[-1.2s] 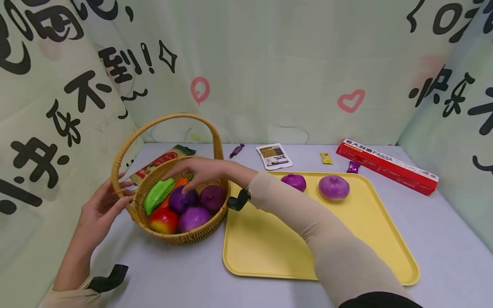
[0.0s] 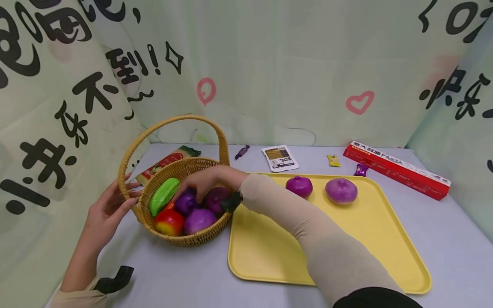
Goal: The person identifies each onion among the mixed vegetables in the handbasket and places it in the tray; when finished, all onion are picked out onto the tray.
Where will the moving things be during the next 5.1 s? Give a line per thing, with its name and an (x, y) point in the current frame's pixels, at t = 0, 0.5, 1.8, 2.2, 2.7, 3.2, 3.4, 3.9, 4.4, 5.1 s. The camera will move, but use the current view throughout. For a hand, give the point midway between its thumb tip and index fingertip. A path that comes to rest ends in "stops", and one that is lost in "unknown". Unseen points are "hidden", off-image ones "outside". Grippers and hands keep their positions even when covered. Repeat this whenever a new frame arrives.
dark violet onion: (186, 202) (185, 202) (186, 187) (190, 183) (200, 179) (211, 175) (217, 174) (228, 176) (242, 181) (259, 205)
right hand: (194, 201) (193, 205) (190, 187) (194, 182) (205, 177) (215, 172) (221, 171) (234, 171) (248, 178) (264, 203)

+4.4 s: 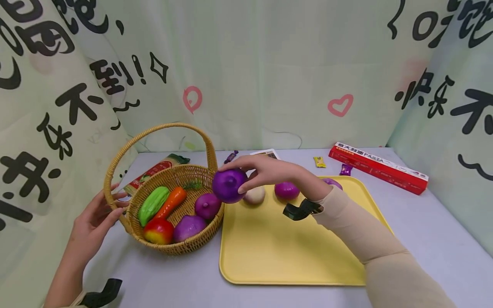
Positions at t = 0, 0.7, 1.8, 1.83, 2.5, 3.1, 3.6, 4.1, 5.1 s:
dark violet onion: (230, 185) (247, 208) (259, 234) stops
right hand: (236, 181) (252, 205) (263, 227) (263, 228) (269, 217) (272, 207) (274, 206) (272, 201) (241, 180)

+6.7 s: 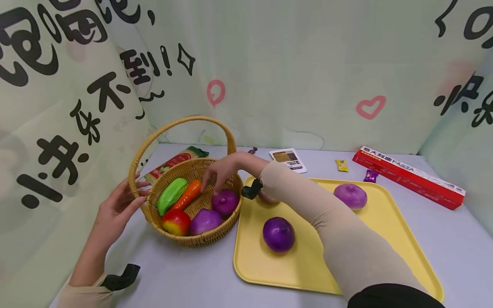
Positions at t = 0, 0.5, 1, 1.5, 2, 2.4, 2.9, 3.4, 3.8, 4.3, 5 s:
magenta onion: (225, 202) (225, 203) (225, 202) (222, 200) (213, 195) (215, 190) (219, 185) (229, 181) (242, 178) (258, 182) (293, 183)
right hand: (216, 192) (223, 202) (226, 202) (222, 201) (214, 195) (216, 190) (222, 184) (231, 179) (246, 175) (262, 179) (297, 179)

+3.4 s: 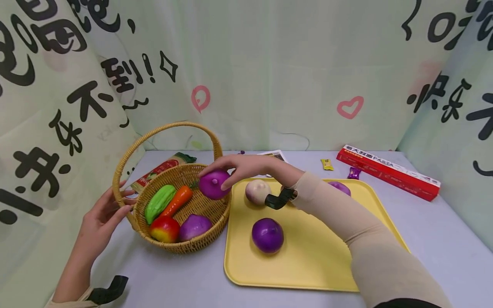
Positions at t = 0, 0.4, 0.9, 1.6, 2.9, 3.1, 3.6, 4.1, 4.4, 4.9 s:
magenta onion: (215, 184) (228, 181) (244, 184) (277, 182) (302, 217) (302, 222) (303, 230) (304, 234) stops
right hand: (218, 182) (232, 177) (248, 181) (281, 179) (305, 212) (305, 216) (306, 223) (307, 225) (309, 224) (313, 216)

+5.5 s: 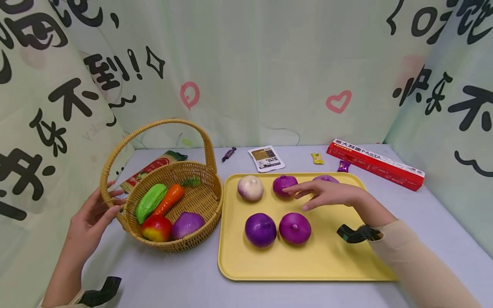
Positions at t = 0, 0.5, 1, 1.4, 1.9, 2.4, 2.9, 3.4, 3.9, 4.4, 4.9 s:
large light purple onion: (188, 225) (188, 225) (188, 225) (188, 225) (188, 225) (188, 225) (188, 225) (188, 225) (187, 225) (186, 223) (184, 209)
right hand: (299, 199) (283, 190) (264, 186) (251, 184) (225, 183) (200, 188) (187, 201) (187, 212) (192, 223) (188, 221) (187, 211)

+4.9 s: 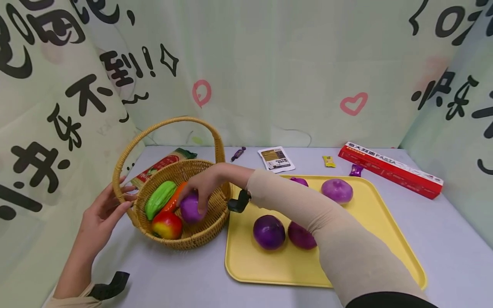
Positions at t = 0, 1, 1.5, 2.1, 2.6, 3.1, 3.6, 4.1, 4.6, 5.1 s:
large light purple onion: (193, 208) (198, 198) (201, 193) (208, 186) (217, 181) (236, 177) (259, 179) (285, 179) (309, 188) (338, 202)
right hand: (196, 209) (201, 199) (205, 194) (212, 186) (220, 181) (240, 178) (263, 179) (288, 179) (314, 189) (341, 202)

